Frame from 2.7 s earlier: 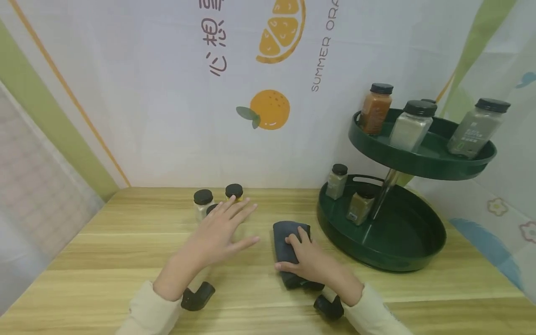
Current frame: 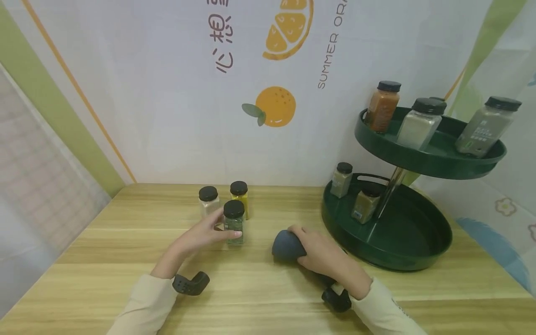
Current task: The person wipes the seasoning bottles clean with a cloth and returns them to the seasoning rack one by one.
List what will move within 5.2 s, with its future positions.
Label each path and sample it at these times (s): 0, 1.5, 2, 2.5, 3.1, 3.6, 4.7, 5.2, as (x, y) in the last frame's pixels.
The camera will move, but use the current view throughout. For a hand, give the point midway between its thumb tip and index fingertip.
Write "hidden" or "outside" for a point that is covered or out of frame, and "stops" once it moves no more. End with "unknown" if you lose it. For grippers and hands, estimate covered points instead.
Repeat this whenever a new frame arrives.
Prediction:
green herb jar with black lid: (234, 224) (277, 243) (278, 243) (277, 245) (277, 247) (276, 247) (277, 246) (273, 246)
dark blue folded cloth: (290, 248) (294, 231) (303, 226) (318, 214) (290, 233) (296, 231) (299, 226) (293, 238)
left hand: (235, 222) (277, 244) (276, 248) stops
right hand: (289, 245) (292, 229) (301, 224) (314, 214) (288, 230) (293, 228) (296, 223) (293, 236)

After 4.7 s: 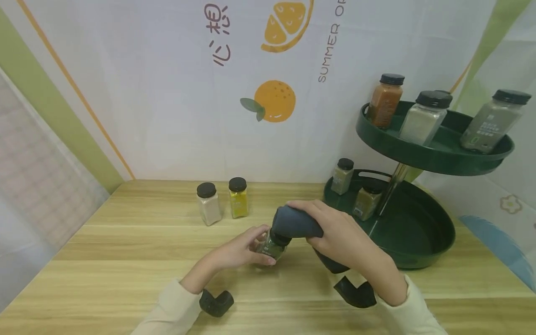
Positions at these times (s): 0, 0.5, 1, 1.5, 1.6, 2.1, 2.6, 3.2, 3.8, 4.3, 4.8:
dark blue folded cloth: (297, 224) (292, 236) (304, 238) (309, 222) (305, 216) (290, 229) (300, 229) (310, 222) (287, 234) (297, 237) (310, 237)
right hand: (295, 221) (291, 235) (306, 235) (307, 219) (301, 217) (286, 228) (297, 229) (307, 222) (284, 235) (295, 237) (307, 235)

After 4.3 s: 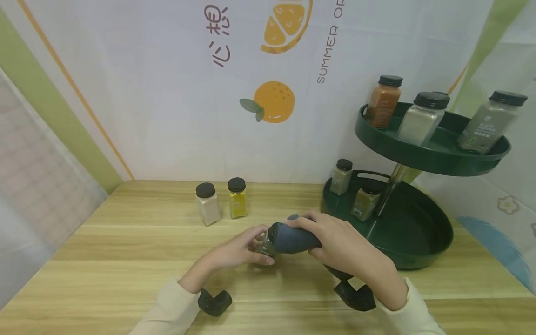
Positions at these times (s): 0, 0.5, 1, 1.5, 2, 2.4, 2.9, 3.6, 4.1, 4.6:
dark blue folded cloth: (296, 237) (309, 237) (301, 220) (288, 227) (307, 218) (281, 235) (288, 237) (297, 239) (314, 238) (291, 234)
right hand: (294, 237) (306, 234) (301, 220) (288, 227) (307, 217) (280, 233) (285, 236) (298, 236) (316, 232) (289, 229)

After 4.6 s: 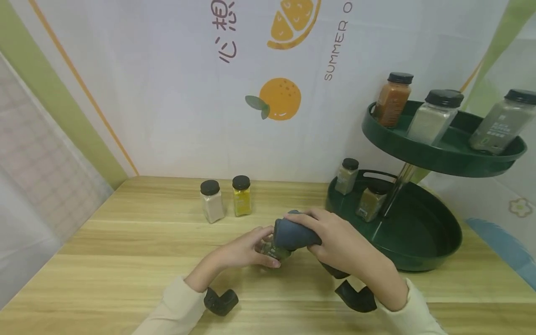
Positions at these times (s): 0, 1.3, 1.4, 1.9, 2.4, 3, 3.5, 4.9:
dark blue folded cloth: (296, 234) (324, 228) (321, 224) (297, 239) (301, 239) (317, 237) (310, 229) (321, 239)
right hand: (294, 229) (322, 226) (318, 224) (293, 237) (300, 236) (318, 233) (308, 227) (322, 235)

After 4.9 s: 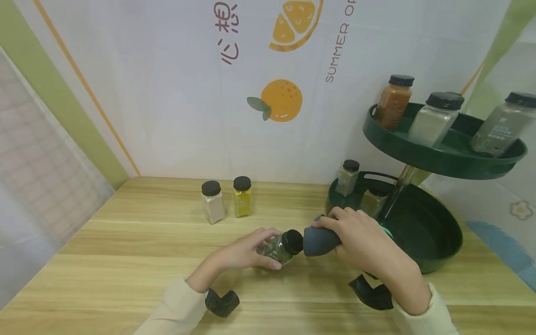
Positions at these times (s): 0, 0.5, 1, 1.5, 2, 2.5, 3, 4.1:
green herb jar with black lid: (282, 248) (274, 249) (277, 248) (280, 247) (278, 242) (266, 234) (271, 243) (271, 243)
dark blue folded cloth: (322, 240) (299, 238) (304, 235) (315, 235) (316, 236) (311, 226) (291, 230) (307, 242)
left hand: (279, 252) (280, 251) (280, 251) (278, 250) (275, 244) (261, 229) (278, 244) (273, 246)
right hand: (323, 236) (298, 235) (303, 235) (315, 237) (318, 233) (309, 225) (289, 229) (307, 242)

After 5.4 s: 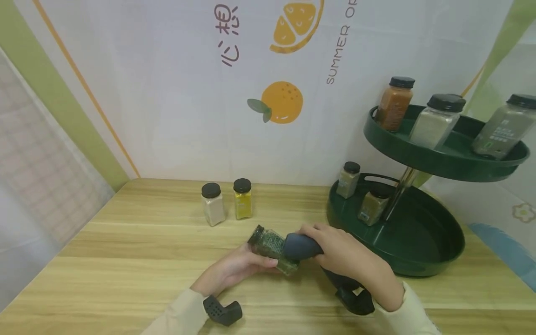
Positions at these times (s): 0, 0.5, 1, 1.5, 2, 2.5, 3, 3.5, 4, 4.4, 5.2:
dark blue folded cloth: (303, 247) (314, 252) (284, 242) (301, 253) (312, 242) (291, 235) (297, 242) (317, 251) (284, 243) (292, 246) (323, 243)
right hand: (301, 248) (318, 251) (284, 242) (304, 250) (312, 239) (290, 235) (297, 240) (317, 246) (285, 242) (291, 247) (323, 241)

